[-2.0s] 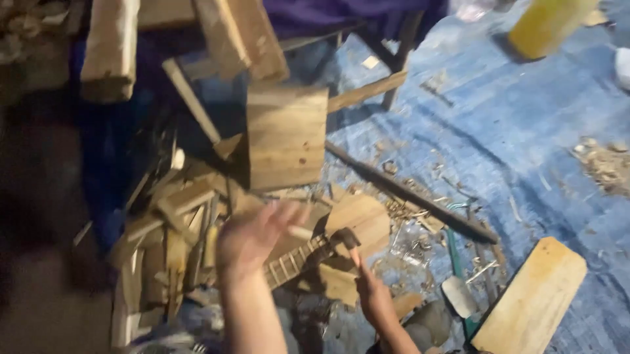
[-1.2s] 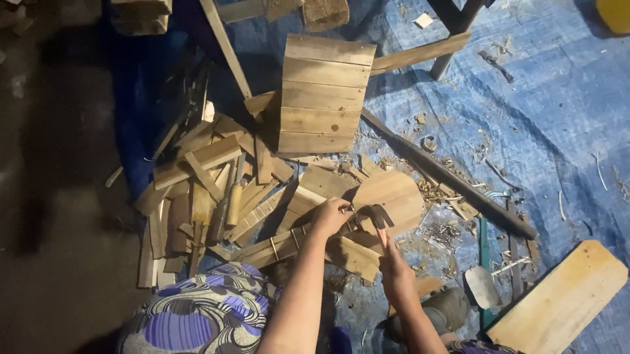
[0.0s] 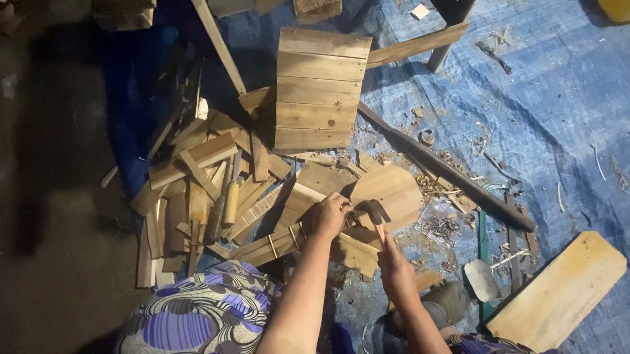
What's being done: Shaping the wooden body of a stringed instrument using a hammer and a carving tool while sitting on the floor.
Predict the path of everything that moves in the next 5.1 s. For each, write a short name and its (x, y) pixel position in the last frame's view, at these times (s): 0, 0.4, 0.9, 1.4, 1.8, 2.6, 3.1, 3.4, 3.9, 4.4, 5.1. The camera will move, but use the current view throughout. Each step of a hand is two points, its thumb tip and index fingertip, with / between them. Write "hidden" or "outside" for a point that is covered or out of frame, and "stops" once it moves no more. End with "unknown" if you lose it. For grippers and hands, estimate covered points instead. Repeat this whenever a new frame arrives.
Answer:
left hand: (349, 207)/(348, 206) (348, 207)/(348, 206) (349, 208)/(351, 212) (349, 205)/(351, 207) (344, 235)/(335, 207) (343, 225)/(334, 209) (346, 226)/(337, 208) (357, 233)/(333, 207) (352, 209)/(344, 202) (351, 206)/(344, 207) (349, 230)/(340, 208)
right hand: (381, 262)/(385, 231) (382, 259)/(386, 232) (375, 260)/(377, 232) (374, 261)/(378, 232) (377, 263)/(383, 234) (373, 258)/(372, 231) (372, 256)/(378, 228) (382, 257)/(394, 234) (381, 257)/(390, 233) (380, 257)/(388, 233) (374, 260)/(382, 238)

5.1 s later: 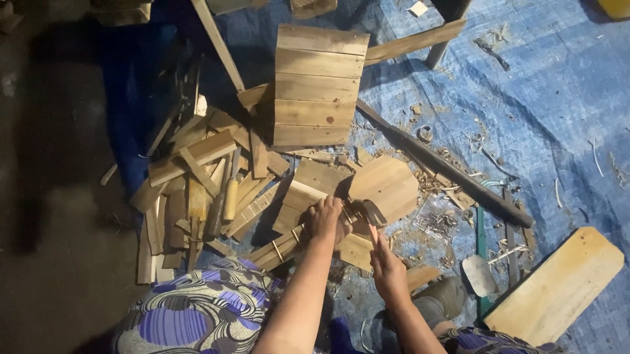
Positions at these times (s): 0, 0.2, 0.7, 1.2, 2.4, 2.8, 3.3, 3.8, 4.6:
claw hammer with black grip: (376, 241) (375, 241) (379, 239) (415, 240) (363, 197) (345, 185) (331, 172) (326, 163) (424, 226)
left hand: (348, 228)/(338, 206) (337, 212)/(339, 206) (347, 231)/(339, 206) (347, 226)/(339, 206) (347, 221)/(339, 199) (350, 222)/(341, 208) (347, 225)/(337, 205) (348, 226)/(336, 205) (342, 219)/(335, 202)
right hand: (373, 258)/(380, 235) (373, 259)/(379, 231) (376, 255)/(383, 235) (410, 270)/(399, 234) (351, 208)/(348, 191) (330, 195)/(329, 182) (311, 181)/(314, 167) (302, 172)/(308, 160) (406, 212)/(398, 225)

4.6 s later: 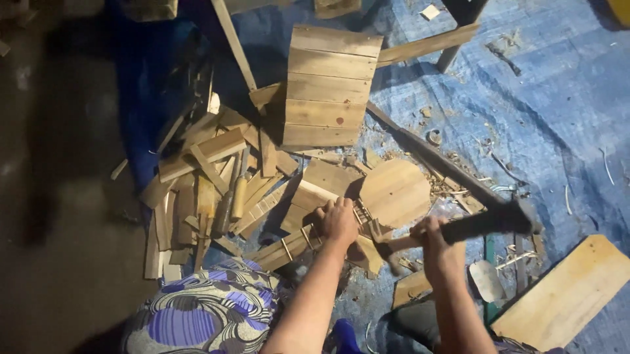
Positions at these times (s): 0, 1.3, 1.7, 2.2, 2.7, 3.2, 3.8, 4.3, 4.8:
claw hammer with black grip: (443, 233) (423, 284) (388, 248) (390, 241) (387, 242) (409, 246) (418, 247) (464, 265) (465, 262)
wooden stringed instrument with octagonal body: (354, 214) (358, 207) (356, 209) (358, 210) (355, 211) (360, 207) (362, 206) (360, 190) (356, 172)
left hand: (355, 223)/(348, 206) (361, 226)/(341, 206) (363, 228)/(339, 208) (361, 228)/(339, 207) (364, 229)/(336, 210) (344, 201)/(345, 208) (349, 203)/(348, 203) (348, 206)/(342, 182) (358, 198)/(346, 177)
right hand: (424, 218)/(416, 231) (413, 294)/(409, 282) (381, 257)/(389, 252) (382, 250)/(389, 249) (381, 250)/(388, 253) (399, 250)/(402, 243) (408, 263)/(425, 232) (456, 261)/(481, 224) (456, 263)/(482, 228)

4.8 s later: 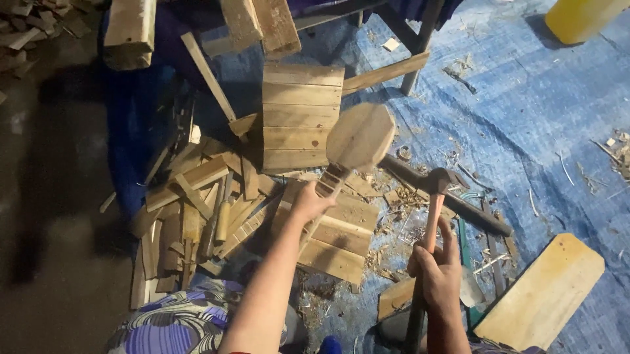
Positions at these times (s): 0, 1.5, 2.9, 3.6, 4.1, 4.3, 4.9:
claw hammer with black grip: (427, 251) (400, 252) (379, 261) (382, 257) (384, 257) (376, 262) (381, 260)
wooden stringed instrument with octagonal body: (331, 181) (324, 215) (370, 221) (366, 220) (367, 216) (370, 223) (365, 223)
left hand: (334, 204)/(323, 187) (344, 213)/(341, 221) (306, 196)/(287, 202) (306, 197)/(293, 206) (305, 197)/(293, 206) (306, 201)/(294, 208) (303, 202)/(290, 201)
right hand: (419, 251)/(439, 218) (392, 259)/(401, 223) (374, 274)/(380, 243) (377, 270)/(387, 233) (375, 270)/(382, 237) (371, 280)/(374, 241) (376, 280)/(383, 241)

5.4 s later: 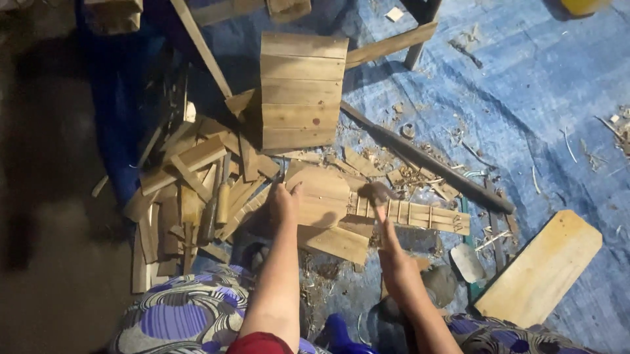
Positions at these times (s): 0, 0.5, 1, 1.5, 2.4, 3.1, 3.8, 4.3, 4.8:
claw hammer with black grip: (388, 241) (403, 236) (417, 226) (376, 193) (338, 211) (339, 260) (347, 265) (343, 265) (374, 263)
right hand: (381, 255)/(391, 220) (406, 231)/(388, 239) (397, 229)/(396, 225) (356, 195)/(356, 196) (323, 220)/(321, 205) (321, 279)/(325, 266) (326, 288)/(330, 278) (323, 283)/(331, 274) (352, 276)/(351, 264)

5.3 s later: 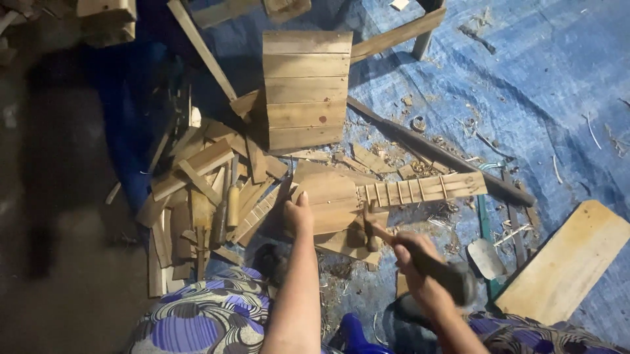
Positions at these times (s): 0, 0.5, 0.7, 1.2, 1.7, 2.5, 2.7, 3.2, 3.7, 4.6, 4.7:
claw hammer with black grip: (413, 252) (416, 273) (420, 281) (429, 264) (389, 230) (393, 230) (385, 228) (373, 227) (369, 236) (382, 224) (387, 220)
wooden stringed instrument with octagonal body: (372, 195) (373, 189) (372, 191) (368, 175) (368, 176) (369, 174) (369, 175) (366, 178) (365, 178) (372, 176) (370, 174)
right hand: (398, 248)/(393, 242) (412, 267)/(408, 251) (425, 281)/(433, 265) (418, 293)/(442, 242) (385, 244)/(390, 210) (385, 242)/(389, 211) (382, 244)/(382, 213) (374, 244)/(372, 215) (365, 247)/(360, 220) (378, 244)/(380, 211) (384, 245)/(389, 209)

